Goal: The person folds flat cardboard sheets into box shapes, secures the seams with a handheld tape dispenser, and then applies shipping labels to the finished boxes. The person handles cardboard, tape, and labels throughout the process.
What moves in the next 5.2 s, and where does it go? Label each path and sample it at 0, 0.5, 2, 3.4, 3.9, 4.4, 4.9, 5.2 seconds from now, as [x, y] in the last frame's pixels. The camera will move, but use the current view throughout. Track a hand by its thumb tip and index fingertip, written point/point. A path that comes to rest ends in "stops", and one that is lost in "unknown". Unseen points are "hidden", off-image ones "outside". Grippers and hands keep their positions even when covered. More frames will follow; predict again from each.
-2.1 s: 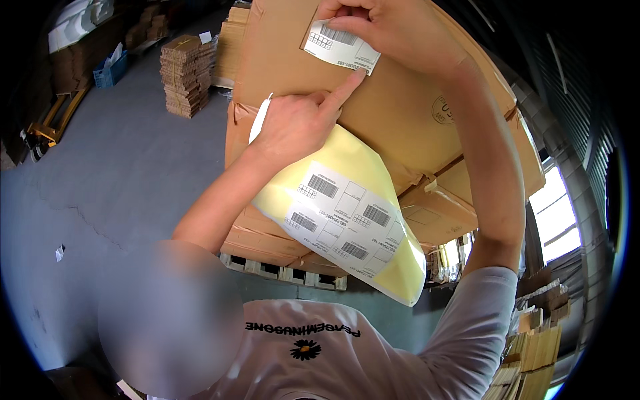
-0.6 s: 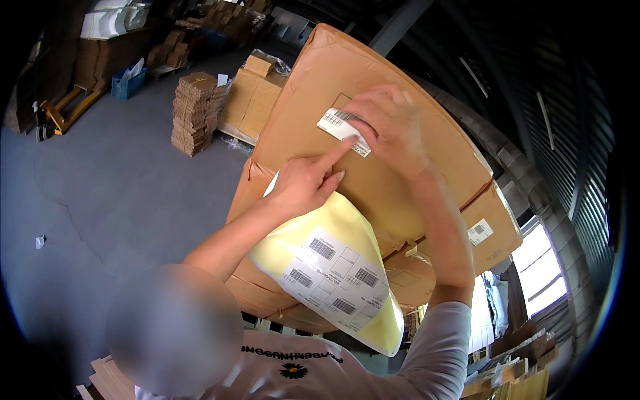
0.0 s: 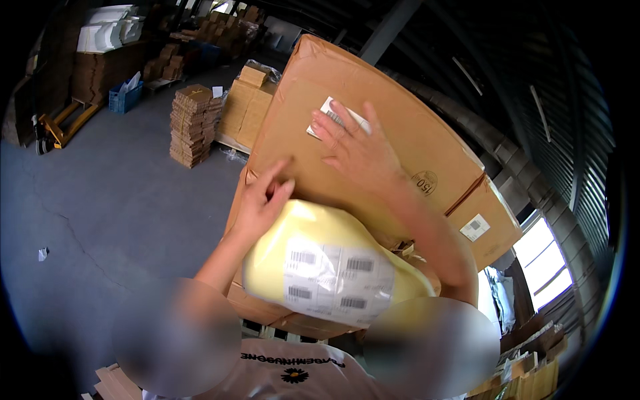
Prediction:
yellow label backing sheet: [325, 262] [282, 283] [355, 387] [352, 385] [343, 375] [319, 332] [315, 358] [317, 357]
white barcode label: [365, 268] [320, 291] [365, 381] [359, 374] [364, 367] [406, 288] [397, 277] [397, 276]
white barcode label: [312, 260] [271, 284] hidden [327, 389] [312, 386] hidden hidden hidden
white barcode label: [360, 304] [311, 317] hidden [362, 388] [353, 379] hidden hidden hidden
white barcode label: [308, 296] [264, 312] hidden hidden hidden hidden hidden hidden
left hand: [290, 187]/[287, 165] [263, 243]/[259, 240] [345, 386]/[343, 377] [365, 352]/[352, 365] [355, 344]/[351, 351] [318, 323]/[314, 323] [315, 346]/[309, 346] [317, 346]/[311, 345]
right hand: [327, 162]/[317, 127] [290, 212]/[279, 169] [392, 371]/[394, 369] [375, 368]/[377, 364] [369, 368]/[371, 362] [401, 287]/[413, 283] [389, 276]/[404, 274] [390, 275]/[404, 274]

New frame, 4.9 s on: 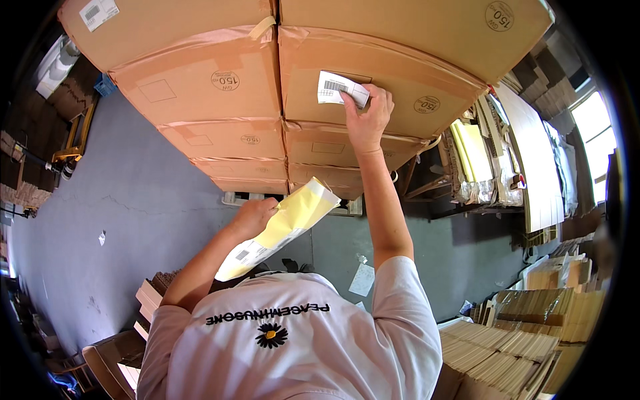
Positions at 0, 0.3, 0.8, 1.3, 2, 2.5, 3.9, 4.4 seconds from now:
yellow label backing sheet: [280, 226] [282, 225] [285, 226] [270, 224] [259, 253] [257, 243] [180, 165] [177, 154]
white barcode label: hidden hidden hidden hidden [248, 279] [229, 283] [178, 94] [170, 91]
left hand: [276, 211]/[272, 211] [277, 209]/[273, 209] [279, 209]/[273, 209] [263, 203]/[256, 205] [261, 212]/[267, 212] [257, 211]/[267, 212] [172, 112]/[173, 113] [166, 104]/[167, 104]
right hand: [344, 95]/[364, 87] [346, 94]/[365, 86] [344, 90]/[364, 83] [362, 67]/[348, 86] [271, 250]/[251, 213] [238, 266]/[227, 259] [190, 93]/[187, 86] [175, 86]/[174, 80]

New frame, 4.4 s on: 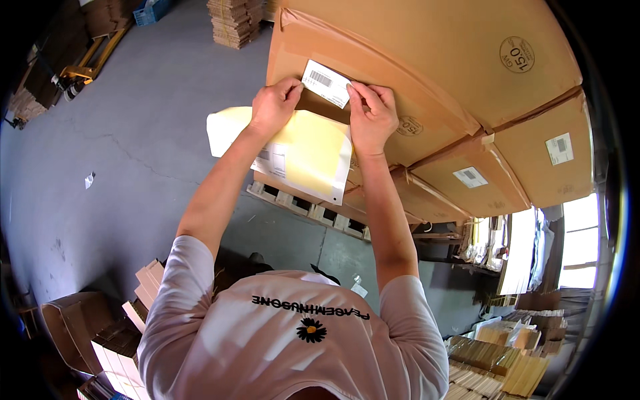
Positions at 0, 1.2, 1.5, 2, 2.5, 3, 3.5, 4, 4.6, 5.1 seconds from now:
yellow label backing sheet: [288, 150] [271, 159] [261, 202] [306, 211] [335, 237] [348, 241] [330, 226] [328, 230] [373, 234] [373, 209]
white barcode label: [326, 83] [320, 80] [325, 82] hidden hidden hidden hidden hidden [379, 206] [379, 206]
white barcode label: hidden hidden hidden hidden hidden [352, 240] [339, 233] [387, 235] [406, 216] [406, 196]
white barcode label: hidden hidden hidden hidden hidden [322, 250] [309, 239] [312, 221] hidden hidden
left hand: [298, 89]/[297, 89] [283, 106]/[275, 110] [269, 150]/[263, 153] [313, 160]/[304, 167] [353, 210]/[342, 218] [352, 231]/[355, 225] [337, 210]/[337, 206] [351, 224]/[352, 216] [389, 204]/[384, 201] [389, 183]/[385, 181]
right hand: [352, 90]/[357, 84] [336, 94]/[337, 86] [337, 87]/[330, 79] [363, 171]/[375, 141] [351, 240]/[354, 230] [360, 237]/[361, 230] [347, 233]/[346, 230] [399, 233]/[401, 233] [417, 218]/[418, 219] [419, 193]/[421, 195]

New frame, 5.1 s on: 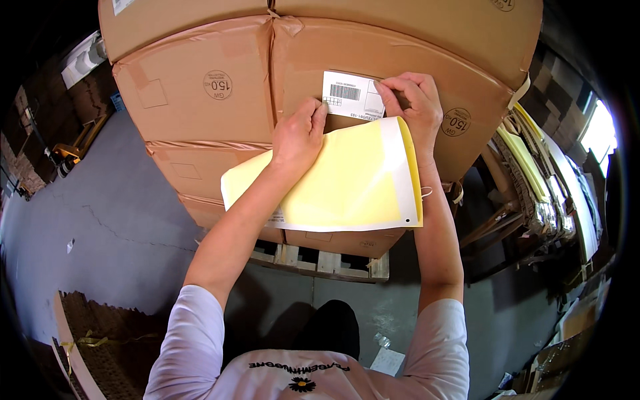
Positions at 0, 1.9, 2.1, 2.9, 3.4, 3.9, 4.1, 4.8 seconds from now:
yellow label backing sheet: [325, 180] [232, 260] [224, 255] [213, 253] [203, 260] [188, 246] [178, 245] [175, 154]
white barcode label: [354, 96] [331, 95] stops
white barcode label: hidden [228, 281] [230, 280] [209, 282] [197, 285] [169, 206] [160, 142] [162, 95]
left hand: [326, 109]/[320, 113] [220, 246]/[224, 236] [210, 248]/[222, 239] [200, 263]/[215, 251] [195, 256]/[210, 247] [182, 240]/[184, 226] [177, 199]/[167, 186] [155, 101]/[157, 111]
right hand: [383, 87]/[389, 86] [239, 241]/[226, 213] [229, 270]/[218, 253] [212, 264]/[206, 253] [207, 266]/[200, 264] [189, 194]/[184, 189] [176, 136]/[175, 130] [167, 86]/[166, 85]

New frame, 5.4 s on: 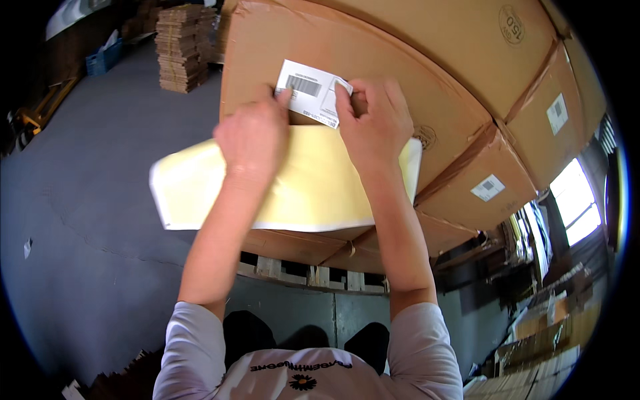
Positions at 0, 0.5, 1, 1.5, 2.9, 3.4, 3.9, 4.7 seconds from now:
yellow label backing sheet: [290, 182] [259, 262] [363, 312] [507, 243] hidden hidden hidden hidden
full sheet of barcode labels: hidden hidden [523, 229] [503, 217] [441, 299] [407, 304] [402, 300] [373, 301]
white barcode label: [313, 93] [296, 75] [318, 115] [318, 115] [318, 115] hidden hidden hidden
left hand: [289, 94]/[261, 111] [295, 231]/[281, 235] [373, 305]/[370, 296] [524, 205]/[522, 198] [426, 299]/[421, 298] [378, 290]/[367, 280] [390, 284]/[385, 287] [356, 277]/[355, 280]
right hand: [348, 92]/[359, 91] [261, 130]/[261, 80] [505, 224]/[509, 220] [506, 222]/[504, 222] [433, 304]/[423, 296] [396, 292]/[382, 292] [394, 291]/[391, 283] [386, 302]/[388, 301]

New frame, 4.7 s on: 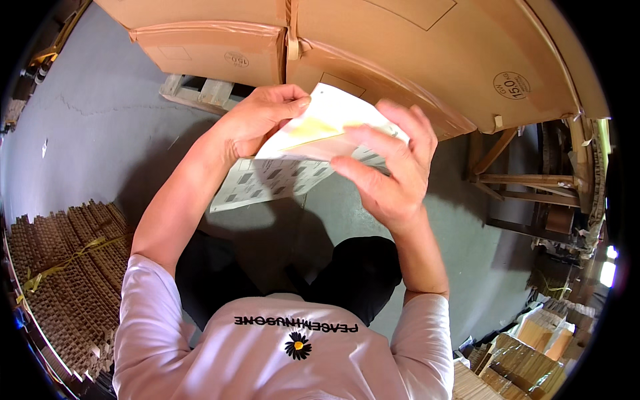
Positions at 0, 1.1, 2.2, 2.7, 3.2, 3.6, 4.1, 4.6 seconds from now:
full sheet of barcode labels: [310, 150] [331, 114] [319, 109] [257, 113] [227, 118] [212, 138] [209, 133] [219, 135]
white barcode label: [325, 148] [399, 5] outside stops
white barcode label: hidden hidden hidden hidden [242, 112] [224, 127] [233, 127] [226, 121]
left hand: [308, 100]/[310, 108] [357, 14]/[352, 20] [313, 7]/[294, 25] outside/[249, 27] [229, 40]/[233, 51] [218, 51]/[217, 66] [223, 58]/[219, 74] [222, 52]/[220, 58]
right hand: [343, 165]/[344, 161] [444, 23]/[450, 19] [418, 2]/[418, 3] [307, 89]/[305, 53] [278, 84]/[262, 75] [247, 110]/[241, 85] [255, 114]/[246, 106] [250, 140]/[231, 140]

